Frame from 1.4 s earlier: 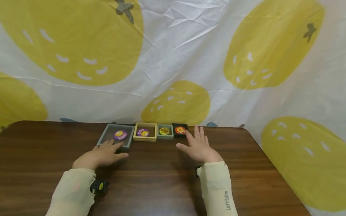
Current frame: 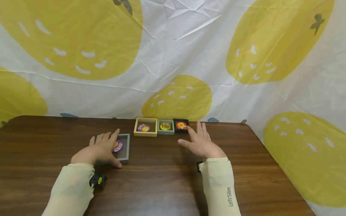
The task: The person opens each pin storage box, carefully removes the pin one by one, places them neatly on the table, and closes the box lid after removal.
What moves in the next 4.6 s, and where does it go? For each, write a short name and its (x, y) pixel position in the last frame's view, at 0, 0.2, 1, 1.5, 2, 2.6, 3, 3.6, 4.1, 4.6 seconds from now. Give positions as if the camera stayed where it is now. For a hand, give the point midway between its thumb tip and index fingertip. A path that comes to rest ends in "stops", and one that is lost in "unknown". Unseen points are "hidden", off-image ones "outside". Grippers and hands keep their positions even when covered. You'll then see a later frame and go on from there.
large gray hinged pin box: (112, 148) (117, 149) (135, 152) (137, 152) (146, 152) stops
round purple pin with yellow face: (116, 146) (121, 146) (137, 149) (138, 150) (147, 147) hidden hidden hidden hidden hidden
left hand: (123, 145) (128, 145) (142, 148) (144, 145) (148, 141) (145, 141) (145, 144) (149, 140) stops

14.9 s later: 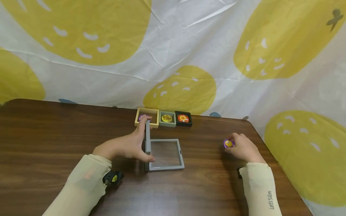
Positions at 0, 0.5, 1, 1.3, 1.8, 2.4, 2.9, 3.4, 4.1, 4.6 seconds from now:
round purple pin with yellow face: (229, 143) (227, 147) stops
left hand: (152, 134) (153, 135) (153, 135) (152, 135) (153, 135) (152, 135) (152, 136) (153, 135) (149, 135) (134, 142)
right hand: (220, 142) (219, 145) (216, 146) (199, 143) (171, 157) (175, 156) (180, 152) (181, 149) (177, 157) (167, 169)

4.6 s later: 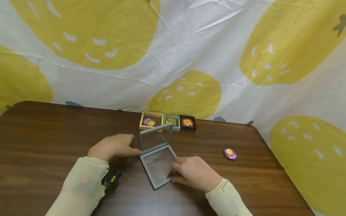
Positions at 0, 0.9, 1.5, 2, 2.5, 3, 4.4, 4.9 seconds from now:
large gray hinged pin box: (159, 155) (156, 152) (148, 151) (124, 144) (117, 142) stops
left hand: (139, 146) (156, 174) (141, 171) (122, 163) (120, 157) (156, 147) (158, 138) (158, 137)

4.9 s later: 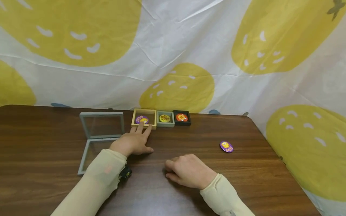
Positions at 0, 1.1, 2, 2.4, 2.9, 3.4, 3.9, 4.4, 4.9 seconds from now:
pale yellow pin box: (144, 119) (144, 125) (144, 138) (145, 146) (145, 146) (145, 146) (148, 146) (149, 148) (153, 149)
round purple pin with yellow face: (142, 120) (142, 127) (142, 142) (142, 150) hidden hidden hidden hidden hidden
left hand: (152, 135) (143, 141) (143, 147) (151, 145) (151, 146) (154, 139) (159, 143) (157, 149) (162, 150)

